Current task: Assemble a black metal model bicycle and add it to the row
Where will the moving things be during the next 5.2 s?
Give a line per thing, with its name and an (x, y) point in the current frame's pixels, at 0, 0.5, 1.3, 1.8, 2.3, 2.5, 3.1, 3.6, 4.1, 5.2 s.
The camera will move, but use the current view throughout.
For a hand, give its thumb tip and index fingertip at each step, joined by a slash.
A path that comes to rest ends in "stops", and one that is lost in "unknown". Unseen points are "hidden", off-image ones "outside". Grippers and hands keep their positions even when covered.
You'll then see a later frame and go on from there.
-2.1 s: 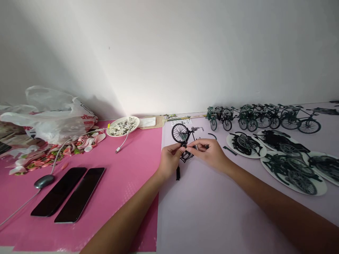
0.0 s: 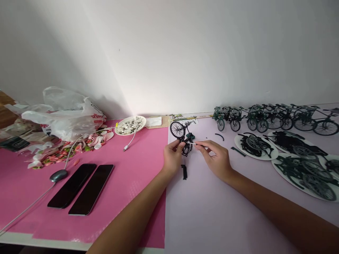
black model bicycle: (183, 138) (184, 137) (185, 138) (189, 139) (187, 138) (187, 138) (187, 138) (188, 139) (184, 138) (194, 137)
small screwdriver: (200, 145) (200, 145) (200, 146) (201, 148) (200, 148) (201, 148) (200, 148) (200, 149) (205, 143) (220, 139)
left hand: (186, 141)/(179, 152) (187, 141)/(179, 153) (185, 141)/(181, 153) (189, 144)/(182, 155) (186, 143)/(179, 154) (187, 143)/(179, 154) (186, 144)/(179, 154) (187, 144)/(182, 155) (188, 141)/(185, 148) (189, 145)/(188, 142)
right hand: (199, 146)/(194, 145) (199, 147)/(194, 145) (197, 148)/(195, 146) (203, 144)/(201, 155) (197, 148)/(200, 151) (198, 148)/(203, 153) (196, 149)/(199, 148) (198, 147)/(205, 157) (205, 142)/(202, 149) (209, 138)/(216, 144)

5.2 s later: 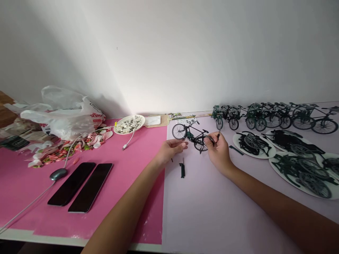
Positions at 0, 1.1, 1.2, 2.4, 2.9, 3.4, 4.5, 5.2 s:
black model bicycle: (191, 136) (189, 144) (188, 143) (188, 144) (187, 143) hidden (207, 112) (208, 113)
small screwdriver: (217, 138) (214, 135) (214, 135) (218, 137) (216, 138) (190, 160) (195, 163) (195, 162)
left hand: (187, 144)/(186, 141) (184, 146)/(183, 145) (183, 144)/(181, 143) (183, 146)/(180, 150) (183, 144)/(176, 150) unknown
right hand: (206, 137)/(214, 142) (203, 139)/(209, 143) (203, 138)/(209, 143) (208, 136)/(213, 140) (207, 136)/(212, 140) (187, 158)/(199, 161) (191, 164)/(198, 164) (191, 164)/(198, 163)

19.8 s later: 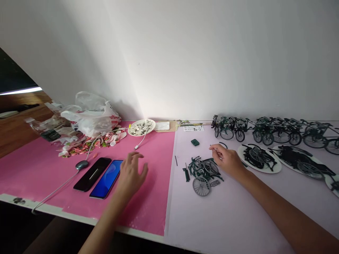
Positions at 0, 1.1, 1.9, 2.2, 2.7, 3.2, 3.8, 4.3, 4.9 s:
left hand: (145, 163)/(144, 160) (144, 166)/(144, 168) (102, 172)/(98, 177) (98, 173)/(109, 163) (103, 175)/(114, 162) (112, 177)/(109, 165) (100, 170)/(105, 164) (143, 171)/(150, 167) (167, 184)/(173, 180)
right hand: (213, 151)/(210, 151) (214, 150)/(216, 153) (217, 151)/(220, 152) (217, 152)/(221, 152) (218, 154)/(221, 154) (216, 153)/(220, 153) (216, 153)/(220, 153) (212, 158)/(215, 155) (200, 171)/(198, 158)

